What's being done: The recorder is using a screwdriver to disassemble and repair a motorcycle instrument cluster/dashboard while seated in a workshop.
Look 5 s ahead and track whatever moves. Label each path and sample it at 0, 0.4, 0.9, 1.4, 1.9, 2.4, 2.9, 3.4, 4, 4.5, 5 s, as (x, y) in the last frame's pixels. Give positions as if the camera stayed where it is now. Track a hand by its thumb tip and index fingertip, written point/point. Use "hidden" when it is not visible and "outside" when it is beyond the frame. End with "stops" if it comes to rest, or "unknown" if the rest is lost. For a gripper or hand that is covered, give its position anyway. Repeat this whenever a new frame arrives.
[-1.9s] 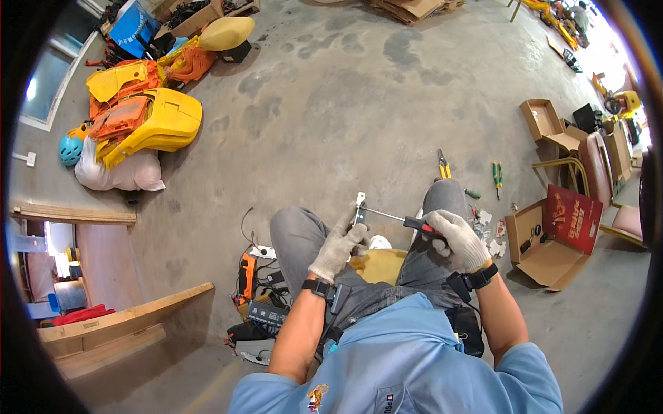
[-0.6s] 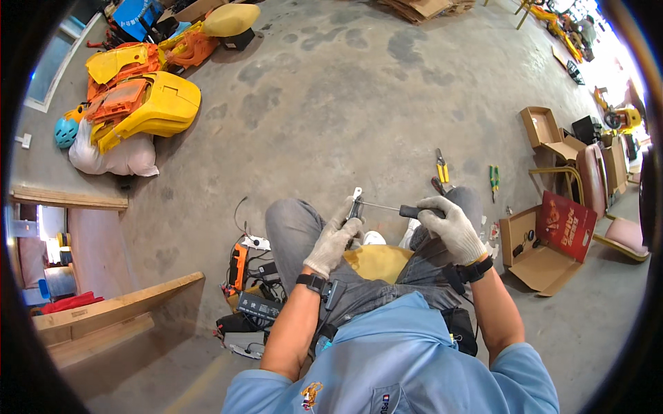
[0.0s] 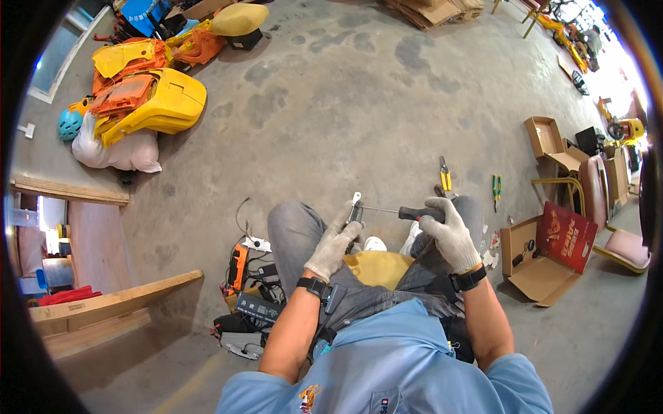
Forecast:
red and black screwdriver: (402, 212) (402, 212) (403, 211) (404, 210) (407, 208) (409, 207) (407, 208) (406, 211) (407, 210) (407, 211) (415, 192)
right hand: (429, 211)/(426, 208) (428, 209)/(426, 206) (432, 208)/(428, 203) (432, 211)/(430, 201) (434, 210)/(430, 201) (434, 207)/(431, 196) (437, 204)/(431, 199) (441, 202)/(430, 203) (435, 211)/(431, 201) (437, 214)/(432, 203) (424, 213)/(414, 204)

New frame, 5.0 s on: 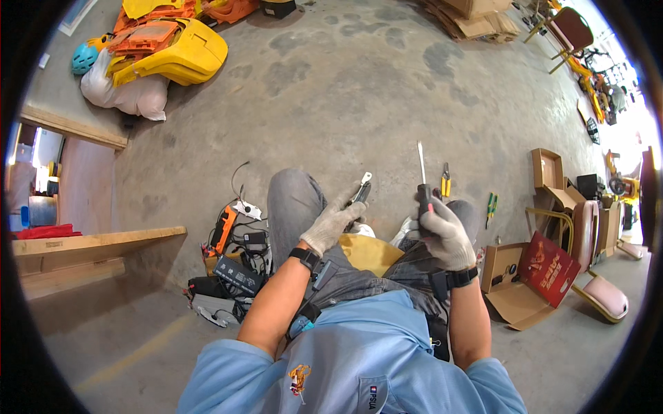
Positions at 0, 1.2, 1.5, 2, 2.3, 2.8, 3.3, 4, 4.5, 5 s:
red and black screwdriver: (424, 187) (411, 183) (406, 185) (406, 175) (411, 171) (422, 172) (389, 195) (378, 201) (382, 202) (394, 197)
white instrument cluster with display: (357, 200) (357, 199) (355, 203) (352, 206) (351, 205) (352, 203) (346, 188) (357, 186) (353, 189) (367, 205)
dark oval cluster cover: (362, 199) (361, 198) (357, 204) (356, 206) (354, 206) (356, 204) (351, 188) (364, 186) (356, 189) (371, 210)
left hand: (362, 207)/(357, 186) (363, 206)/(363, 191) (357, 206)/(359, 195) (353, 207)/(354, 198) (353, 206)/(354, 198) (349, 197)/(360, 201) (339, 183)/(360, 183) (354, 191)/(358, 168) (347, 183)/(365, 177) (362, 193)/(375, 187)
right hand: (429, 209)/(419, 199) (396, 190)/(396, 196) (393, 192)/(395, 198) (394, 180)/(394, 187) (398, 177)/(398, 179) (415, 163)/(408, 171) (369, 202)/(377, 198) (356, 210)/(374, 193) (362, 208)/(376, 199) (368, 194)/(381, 185)

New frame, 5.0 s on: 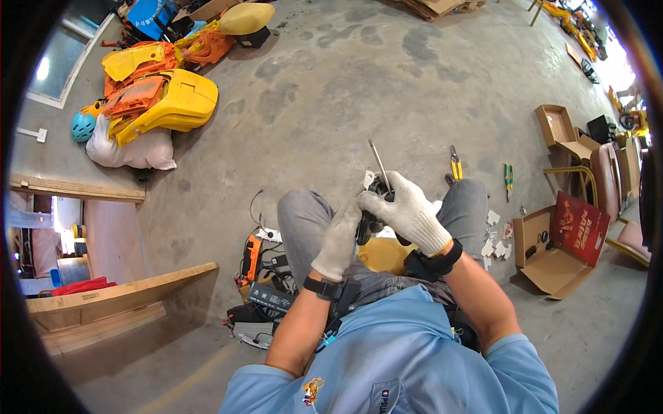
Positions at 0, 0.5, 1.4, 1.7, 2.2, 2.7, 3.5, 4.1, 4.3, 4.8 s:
red and black screwdriver: (391, 195) (393, 194) (393, 191) (394, 190) (398, 189) (396, 195) (409, 194) (508, 160) (531, 169) (495, 222)
white instrument cluster with display: (367, 208) (370, 207) (369, 211) (368, 212) (370, 216) (369, 218) (354, 212) (326, 208) (328, 205) (324, 211)
dark oval cluster cover: (372, 212) (377, 213) (374, 216) (372, 218) (370, 221) (372, 222) (371, 217) (470, 137) (502, 157) (481, 212)
left hand: (358, 198)/(373, 189) (370, 212)/(374, 194) (363, 210)/(378, 204) (359, 214)/(377, 206) (361, 202)/(372, 199) (359, 204)/(365, 212) (342, 204)/(366, 204) (322, 200)/(340, 193) (322, 198)/(341, 190) (328, 212)/(332, 200)
right hand: (363, 198)/(377, 186) (367, 196)/(376, 188) (363, 197)/(377, 183) (364, 198)/(378, 186) (371, 195)/(377, 185) (373, 197)/(377, 198) (389, 190)/(390, 197) (498, 136)/(495, 138) (521, 147)/(520, 152) (484, 213)/(483, 216)

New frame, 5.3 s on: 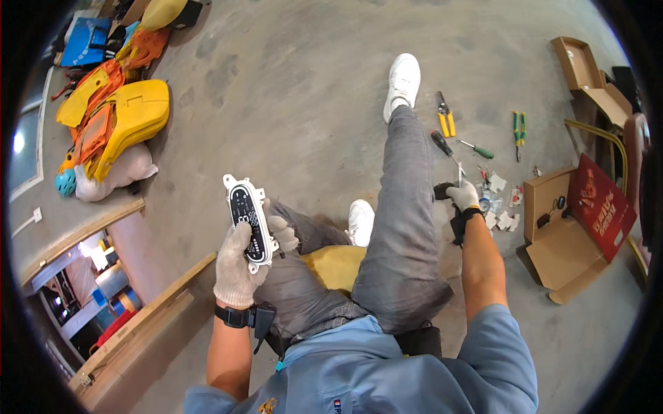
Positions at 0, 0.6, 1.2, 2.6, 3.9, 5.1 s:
red and black screwdriver: (459, 186) (508, 177) (422, 12) (394, 203) hidden (379, 165)
white instrument cluster with display: (249, 224) (198, 234) (208, 152) (235, 158) (208, 158) (218, 144)
left hand: (237, 222)/(264, 201) (186, 242)/(217, 197) (198, 150)/(219, 136) (245, 192)/(220, 167) (188, 150)/(213, 137) (214, 141)/(226, 130)
right hand: (448, 189)/(451, 186) (508, 162)/(505, 169) outside/(401, 2) (383, 199)/(390, 205) (329, 213)/(334, 214) (370, 157)/(370, 163)

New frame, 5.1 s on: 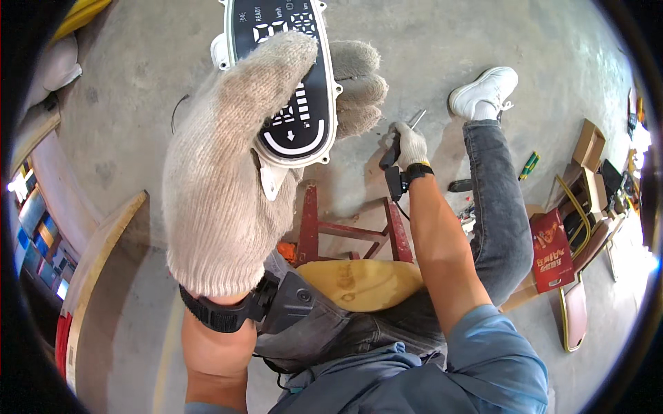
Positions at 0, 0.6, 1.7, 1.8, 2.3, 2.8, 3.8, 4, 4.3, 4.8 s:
red and black screwdriver: (402, 138) (391, 133) (399, 135) (397, 129) (390, 95) hidden hidden hidden (428, 89) (538, 137)
white instrument cluster with display: (282, 67) (288, 67) (294, 65) (291, 67) (278, 65) (261, 70) (280, 61) (289, 70) (283, 62) (400, 59)
left hand: (303, 63)/(308, 31) (304, 119)/(302, 53) (313, 117)/(316, 57) (307, 115)/(309, 56) (295, 112)/(297, 56) (276, 115)/(271, 63) (288, 65)/(294, 21) (279, 80)/(278, 39) (279, 37)/(309, 7) (421, 57)/(419, 37)
right hand: (396, 124)/(392, 130) (385, 120)/(381, 124) (393, 123)/(391, 126) (393, 116)/(391, 119) (377, 88)/(385, 94) (376, 87)/(378, 91) (382, 84)/(385, 88) (375, 83)/(378, 89) (413, 78)/(413, 86) (526, 104)/(516, 104)

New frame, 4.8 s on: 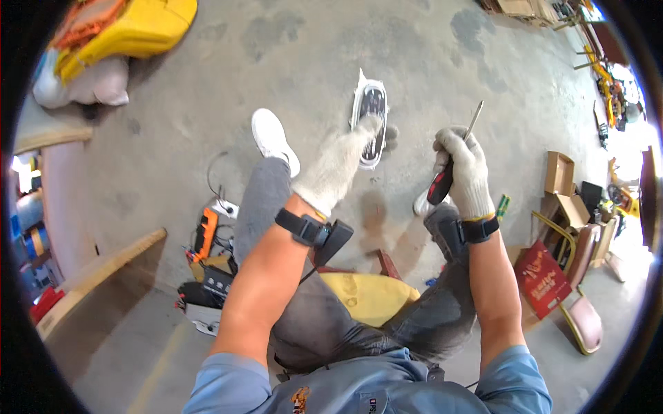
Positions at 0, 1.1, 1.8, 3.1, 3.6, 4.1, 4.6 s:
red and black screwdriver: (459, 150) (483, 162) (466, 159) (393, 187) (446, 181) (503, 208) (451, 252)
white instrument cluster with display: (370, 122) (389, 137) (414, 155) (341, 113) (364, 115) (402, 139) (425, 159)
left hand: (376, 118)/(379, 112) (404, 128)/(383, 128) (428, 150)/(423, 146) (350, 103)/(351, 99) (367, 113)/(373, 95) (412, 129)/(414, 125) (429, 164)/(428, 148)
right hand: (445, 134)/(441, 137) (467, 146)/(461, 146) (443, 146)/(440, 143) (384, 187)/(384, 192) (433, 177)/(431, 184) (499, 203)/(495, 208) (446, 244)/(444, 253)

